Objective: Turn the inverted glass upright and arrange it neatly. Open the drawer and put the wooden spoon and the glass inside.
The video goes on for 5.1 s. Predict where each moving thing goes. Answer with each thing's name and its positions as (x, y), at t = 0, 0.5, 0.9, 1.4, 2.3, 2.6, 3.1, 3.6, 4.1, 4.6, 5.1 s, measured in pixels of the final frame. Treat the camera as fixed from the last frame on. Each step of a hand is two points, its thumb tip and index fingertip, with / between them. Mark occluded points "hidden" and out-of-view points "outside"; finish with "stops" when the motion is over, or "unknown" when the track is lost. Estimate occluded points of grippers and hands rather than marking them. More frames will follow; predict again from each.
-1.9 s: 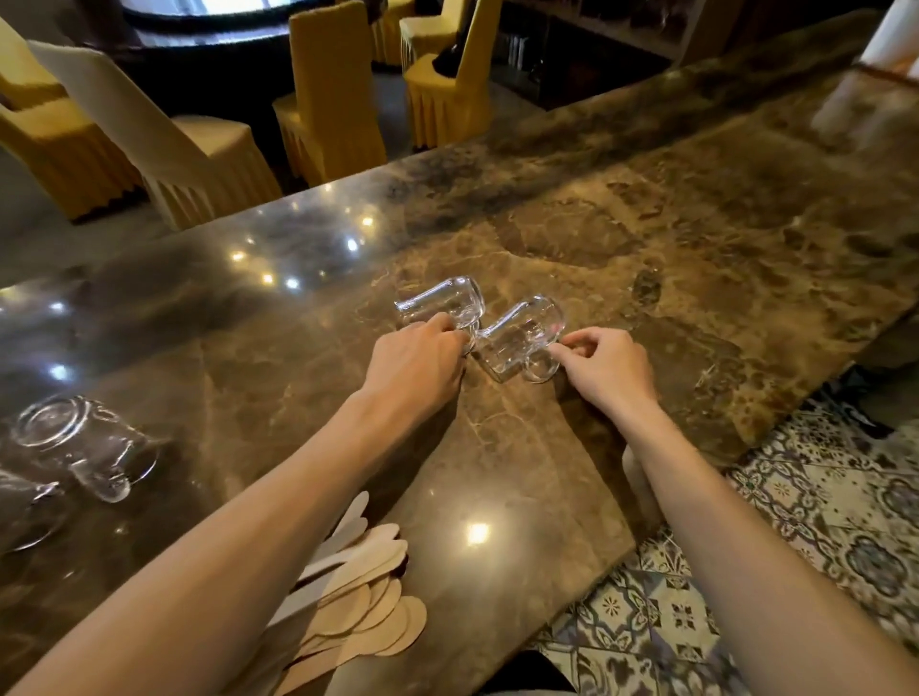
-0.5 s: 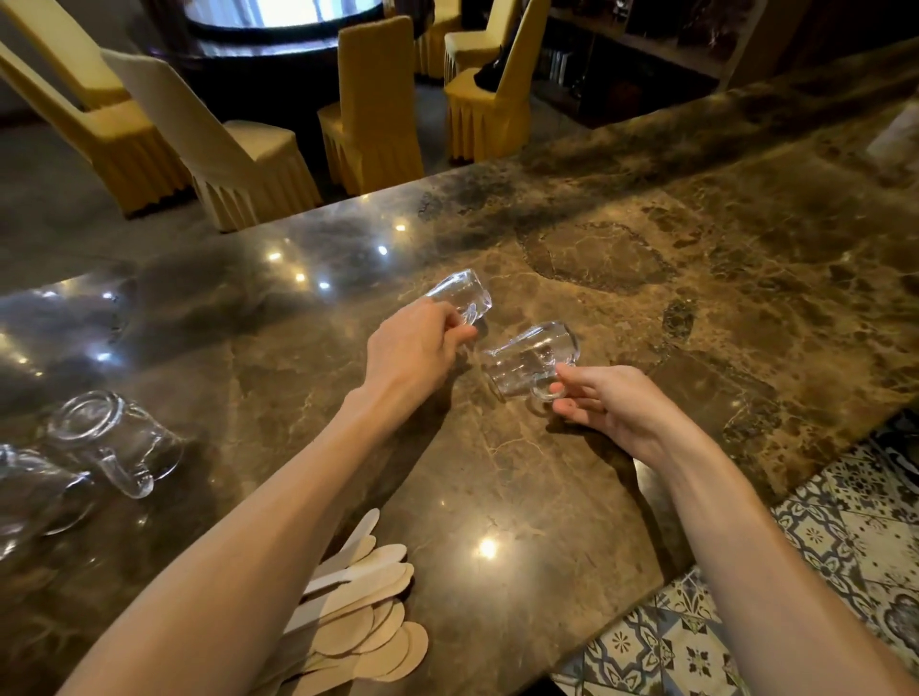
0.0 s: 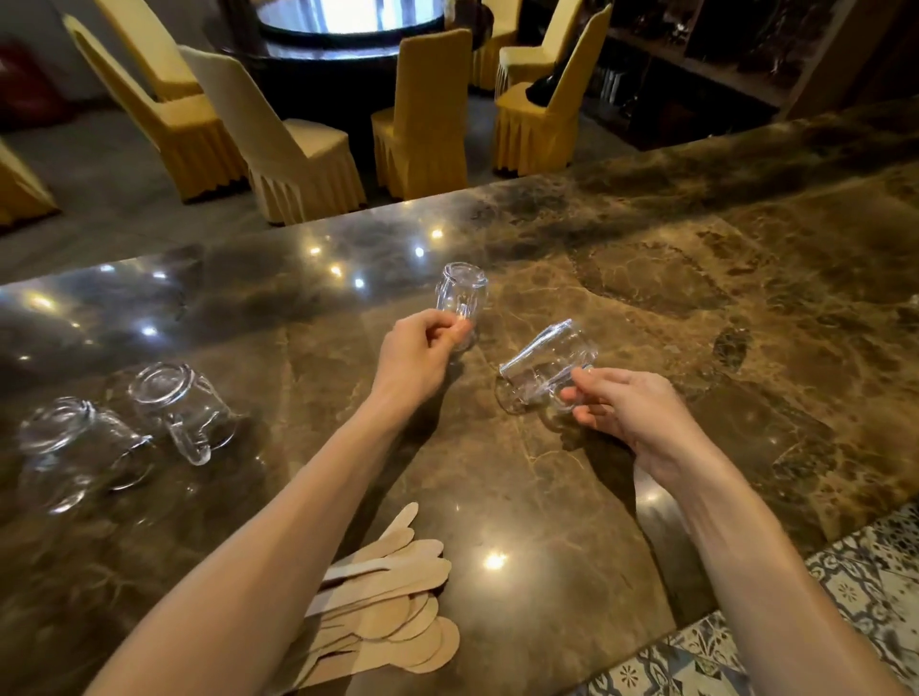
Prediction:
small clear glass mug: (461, 294) (355, 304) (240, 374) (250, 389) stops
small clear glass mug: (546, 366) (443, 331) (338, 348) (319, 359) stops
left hand: (464, 322)/(468, 331) (354, 343)/(359, 341) (242, 410)/(242, 407) (242, 421)/(248, 413) (253, 435)/(260, 424) (253, 442)/(255, 423) (177, 501)/(182, 471) (140, 649)/(118, 597) (128, 690)/(109, 628) (118, 687)/(107, 628) (118, 694)/(109, 634)
right hand: (568, 369)/(563, 377) (437, 360)/(445, 364) (314, 384)/(329, 387) (292, 391)/(307, 391) (290, 393)/(307, 390) (291, 396)/(308, 394) (310, 404)/(332, 384) (326, 560)/(326, 557) outside outside outside

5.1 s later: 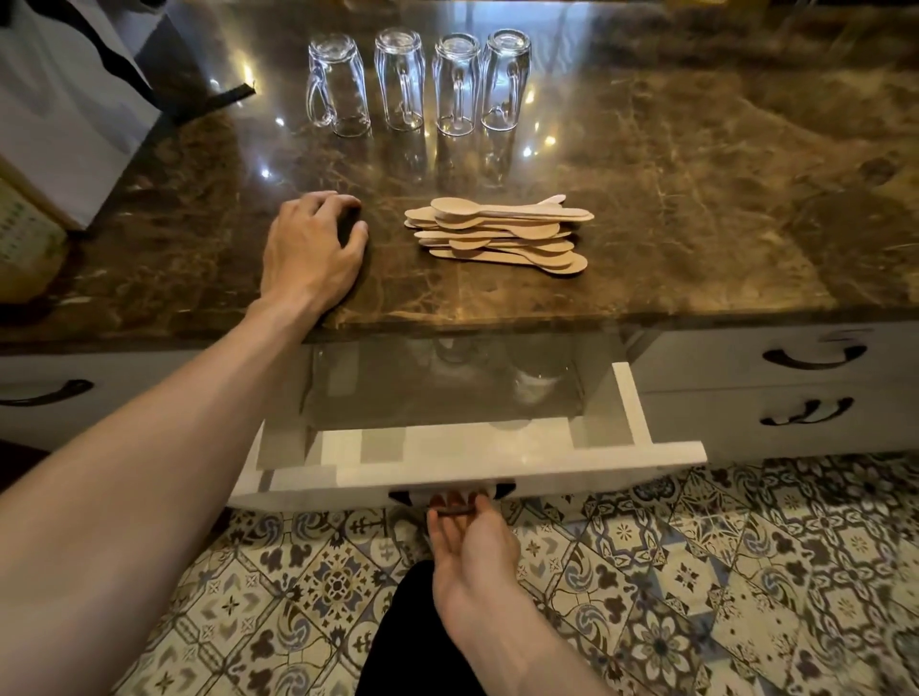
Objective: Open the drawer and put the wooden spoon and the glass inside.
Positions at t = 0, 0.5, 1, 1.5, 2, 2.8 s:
bunch of wooden spoons: (497, 235) (497, 235) (497, 235) (484, 242) (468, 219) (486, 529)
white drawer with black handle: (459, 438) (452, 463) (442, 491) stops

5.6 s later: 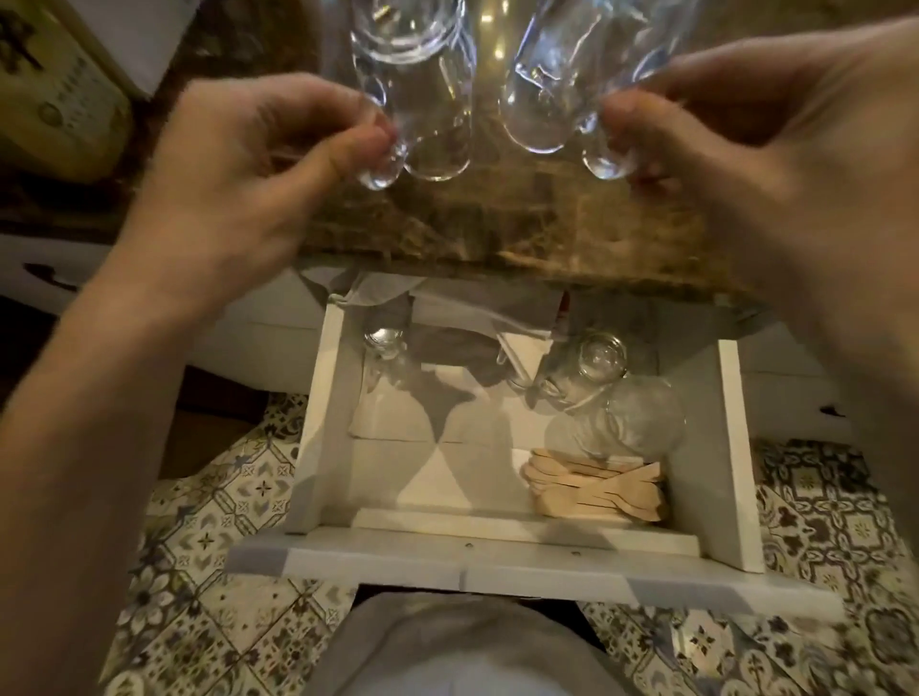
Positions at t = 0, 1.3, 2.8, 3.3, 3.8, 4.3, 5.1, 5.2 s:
small clear glass mug: outside outside outside outside outside outside (379, 256) (394, 320)
small clear glass mug: outside outside outside outside outside outside (503, 254) (483, 336)

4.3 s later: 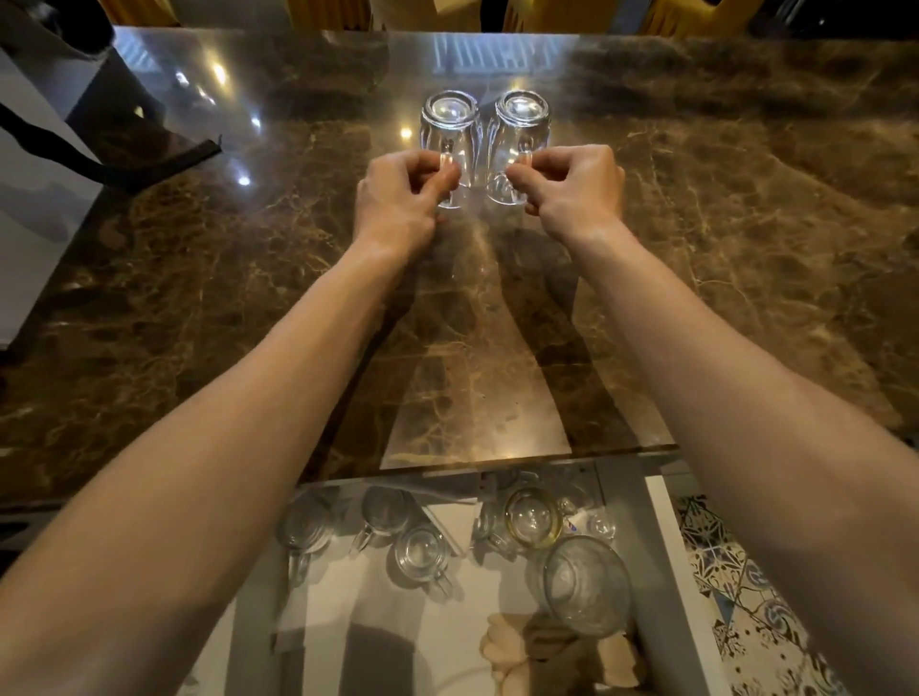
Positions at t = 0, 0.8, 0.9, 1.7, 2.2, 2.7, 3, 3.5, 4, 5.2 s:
small clear glass mug: (449, 139) (262, 483) (292, 541) (380, 577) (354, 584) (351, 608) (351, 608) (351, 608) (351, 608) hidden
small clear glass mug: (517, 141) (397, 454) (393, 540) (384, 653) (345, 658) (336, 686) (336, 686) (336, 686) (336, 686) hidden
white drawer with black handle: (467, 591) (467, 591) (467, 591) (467, 591) (467, 591) (467, 591) (467, 591) (467, 591) (457, 591) (452, 468)
left hand: (455, 167)/(453, 169) (213, 655)/(242, 611) (241, 692)/(268, 648) (299, 627)/(328, 596) (285, 586)/(308, 566) (273, 563)/(277, 518) (319, 344)/(286, 297) (390, 345)/(353, 321) (385, 340)/(349, 309) (389, 319)/(339, 272)
right hand: (505, 166)/(510, 170) (423, 620)/(418, 582) (420, 682)/(415, 642) (435, 676)/(428, 691) (399, 686)/(391, 682) outside outside outside outside (504, 474)/(443, 490)

